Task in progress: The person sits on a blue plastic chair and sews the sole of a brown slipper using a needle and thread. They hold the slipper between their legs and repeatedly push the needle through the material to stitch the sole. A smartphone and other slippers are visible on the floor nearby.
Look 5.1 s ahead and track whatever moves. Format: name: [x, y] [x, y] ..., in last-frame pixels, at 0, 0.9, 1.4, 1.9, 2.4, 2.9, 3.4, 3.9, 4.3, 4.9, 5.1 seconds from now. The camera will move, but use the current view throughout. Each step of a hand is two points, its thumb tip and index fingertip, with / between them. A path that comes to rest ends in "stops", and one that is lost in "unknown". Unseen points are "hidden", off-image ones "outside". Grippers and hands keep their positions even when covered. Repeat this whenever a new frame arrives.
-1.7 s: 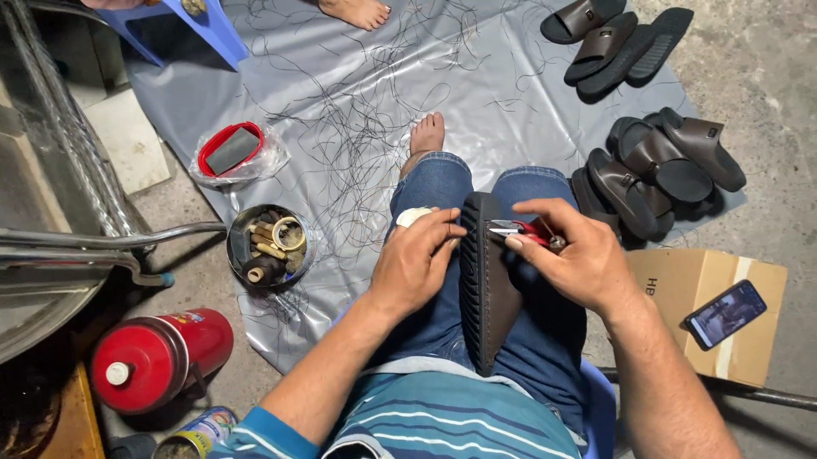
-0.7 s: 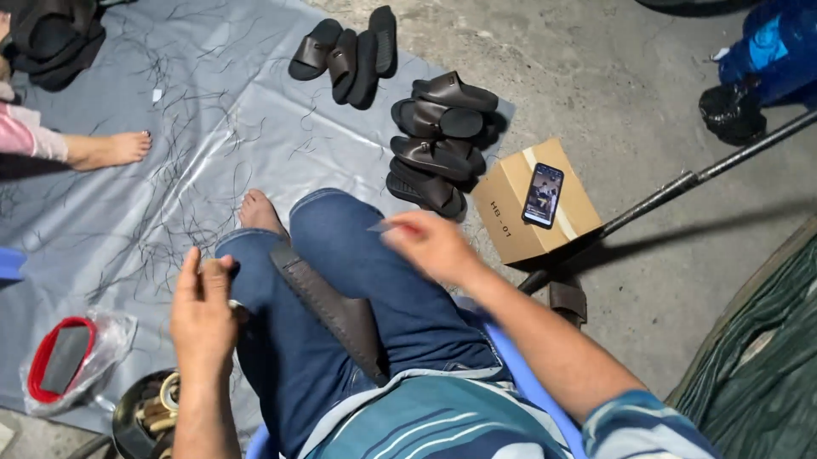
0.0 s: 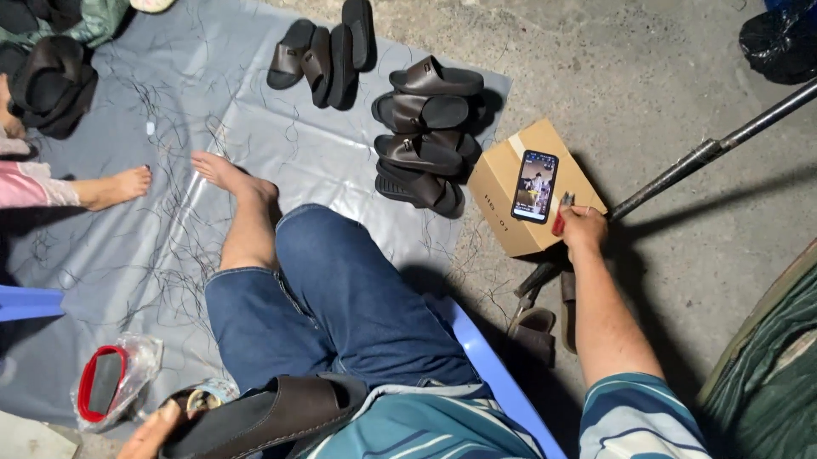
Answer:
brown slipper with black sole: [266, 418] [284, 342] [283, 327] [286, 327] [277, 324] [244, 332] [244, 336] [237, 335] [253, 335] [217, 360] [217, 360]
wooden-handled stitching awl: hidden hidden hidden [305, 361] [299, 362] [291, 362] [282, 363] [279, 365] [344, 334] [410, 303] [430, 293]
dark sewing thread: hidden hidden hidden hidden hidden hidden [255, 379] [263, 381] [269, 382] [349, 334] [376, 317]
left hand: [174, 406]/[201, 403] [316, 391]/[259, 358] [293, 395]/[263, 349] [298, 389]/[276, 348] [300, 379]/[276, 341] [280, 392]/[194, 353] [249, 389]/[248, 374] [223, 405]/[230, 398] [276, 400]/[265, 374] [210, 432]/[207, 396] outside/[136, 452]
right hand: [564, 205]/[568, 207] [300, 370]/[291, 333] [299, 347]/[292, 333] [326, 353]/[303, 361] [322, 358]/[306, 360] [261, 370]/[245, 350] [263, 339]/[262, 338] [257, 338]/[260, 338] [303, 378]/[294, 372] unknown

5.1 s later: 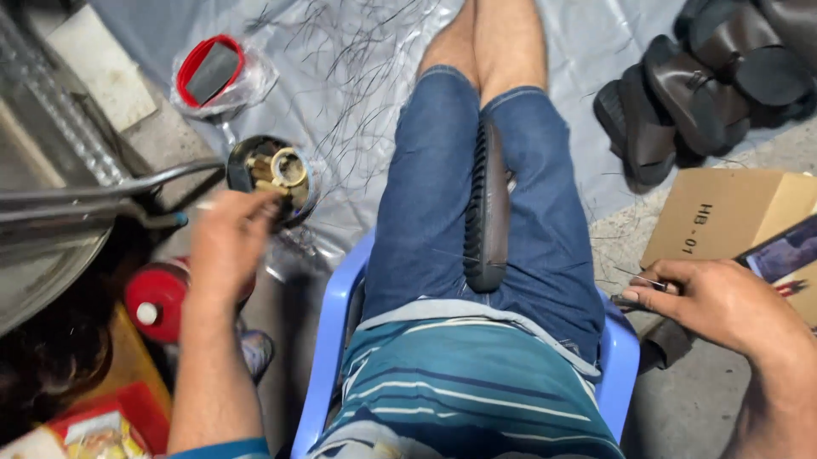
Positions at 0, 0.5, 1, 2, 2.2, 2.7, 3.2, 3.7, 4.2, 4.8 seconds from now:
brown slipper with black sole: [486, 204] [486, 204] [486, 204] [486, 204] [486, 204] [510, 178] [542, 183] [518, 187] [517, 187] [546, 186]
wooden-handled stitching awl: [651, 283] [577, 269] hidden hidden hidden [596, 264] [618, 266] [599, 151] [579, 29] [672, 279]
dark sewing thread: [618, 278] [89, 284] hidden hidden hidden hidden hidden hidden hidden hidden
left hand: [268, 214]/[279, 194] outside [291, 226]/[295, 234] [178, 286]/[158, 252] [401, 268]/[389, 207] [497, 198]/[477, 120] [535, 205]/[516, 138] [494, 272]/[495, 213] [490, 269]/[490, 212] [455, 283]/[467, 257]
right hand: [630, 292]/[645, 286] [555, 286]/[549, 279] [449, 261]/[437, 217] [546, 263]/[531, 243] [542, 278]/[541, 273] [561, 268]/[567, 264] [590, 269]/[594, 265] [555, 119]/[570, 109] [558, 56]/[570, 45] [648, 279]/[655, 274]

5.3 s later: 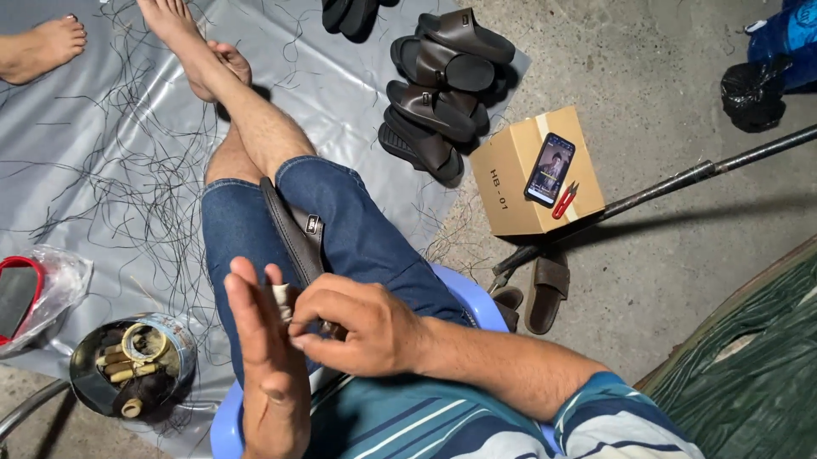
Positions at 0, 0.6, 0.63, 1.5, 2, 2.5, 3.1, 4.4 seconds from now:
brown slipper with black sole: [296, 242] [296, 242] [281, 240] [283, 250] [281, 250] [280, 248] [277, 245] [291, 246]
left hand: [275, 386]/[237, 283] [266, 327]/[267, 268] [270, 322]/[272, 275] [308, 326]/[299, 320] [306, 328]/[299, 322] [309, 328]/[306, 320] [311, 327]/[309, 317] [298, 334]/[319, 295]
right hand: [299, 335]/[297, 328] [317, 317]/[305, 303] [322, 312]/[309, 296] [351, 304]/[328, 303] [353, 308]/[324, 307] [349, 307]/[321, 307] [334, 305]/[320, 305] [370, 293]/[334, 283]

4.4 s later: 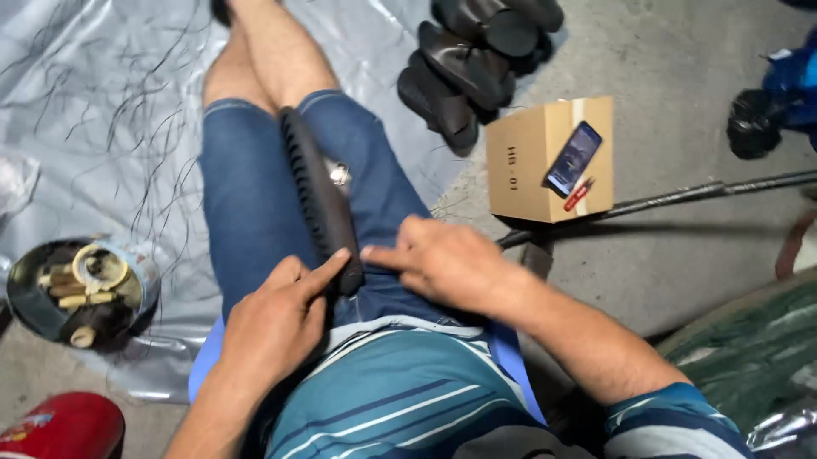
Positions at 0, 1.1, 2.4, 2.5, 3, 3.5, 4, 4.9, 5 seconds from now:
brown slipper with black sole: [322, 198] [321, 194] [312, 202] [312, 199] [311, 206] [310, 200] [308, 206] [304, 201] [304, 200]
wooden-handled stitching awl: hidden [366, 274] [354, 254] [357, 252] [344, 242] [345, 237] [358, 258] hidden hidden
dark sewing thread: hidden hidden [337, 258] [339, 257] hidden hidden hidden [363, 276] [363, 277]
left hand: [319, 298]/[345, 258] [340, 297]/[347, 292] [333, 299]/[342, 295] [332, 300]/[343, 296] [323, 311]/[325, 270] [283, 371]/[298, 355] [304, 304]/[317, 271] [328, 287]/[323, 271] [329, 288]/[322, 272]
right hand: [405, 265]/[367, 249] [367, 287]/[380, 281] [356, 259]/[354, 254] [360, 260]/[361, 254] [337, 246]/[347, 241] [338, 244]/[337, 242] [352, 266]/[349, 262] [377, 261]/[346, 261] [377, 261]/[346, 261]

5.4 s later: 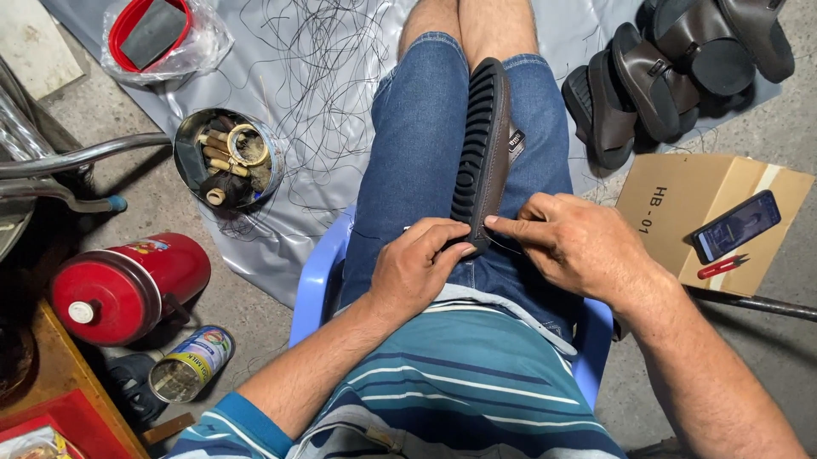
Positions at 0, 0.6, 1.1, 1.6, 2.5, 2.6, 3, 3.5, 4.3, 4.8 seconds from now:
wooden-handled stitching awl: hidden hidden [490, 223] [489, 224] [529, 236] [519, 227] [731, 228] [513, 225] [542, 239] hidden
dark sewing thread: [503, 247] [471, 230] [424, 236] [469, 217] [498, 229] [498, 221] [458, 229] hidden hidden hidden
left hand: [466, 244]/[468, 228] [469, 246]/[478, 231] [406, 249]/[412, 246] [457, 229]/[471, 200] [479, 231]/[486, 226] [474, 251]/[479, 242] [465, 261]/[474, 252] [443, 254]/[455, 236] [444, 243]/[464, 219] [469, 244]/[472, 213]
right hand: [523, 236]/[491, 226] [510, 238]/[491, 223] [508, 234]/[498, 226] [503, 237]/[492, 223] [510, 237]/[515, 241] [504, 238]/[518, 246] [769, 184]/[778, 187] [499, 222]/[494, 219] [515, 235]/[508, 217] [524, 234]/[499, 220]

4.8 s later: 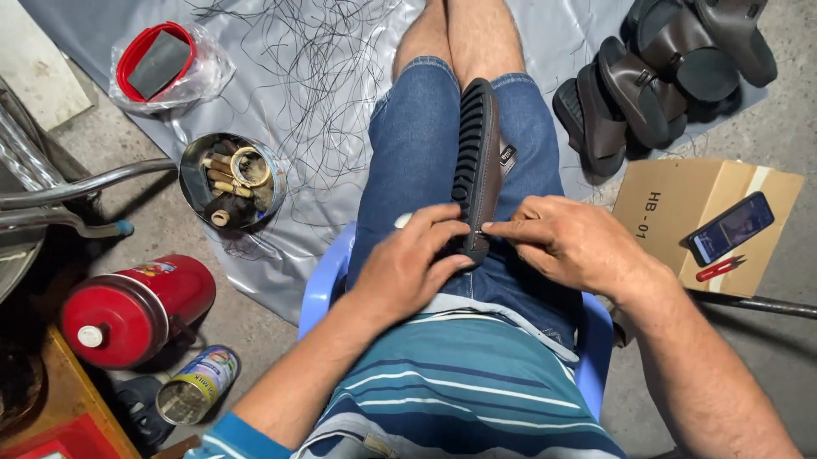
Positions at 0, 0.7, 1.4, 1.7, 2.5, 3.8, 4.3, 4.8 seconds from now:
brown slipper with black sole: [477, 168] [475, 167] [471, 157] [488, 182] [497, 189] [503, 191] [503, 194] [513, 200]
wooden-handled stitching awl: hidden hidden [481, 224] [495, 259] hidden hidden hidden [562, 255]
dark sewing thread: hidden hidden [468, 226] [445, 270] hidden hidden [466, 271] hidden
left hand: [462, 255]/[464, 226] [469, 249]/[468, 232] [467, 249]/[474, 234] [420, 287]/[423, 283] [465, 285]/[508, 253] [490, 297]/[500, 290] [455, 291]/[461, 261] [491, 342]/[503, 267]
right hand: [515, 244]/[491, 231] [520, 241]/[488, 228] [493, 236]/[483, 226] [513, 273]/[497, 261] [557, 299]/[527, 267] [573, 291]/[573, 295] [564, 278]/[571, 238] [525, 251]/[519, 243]

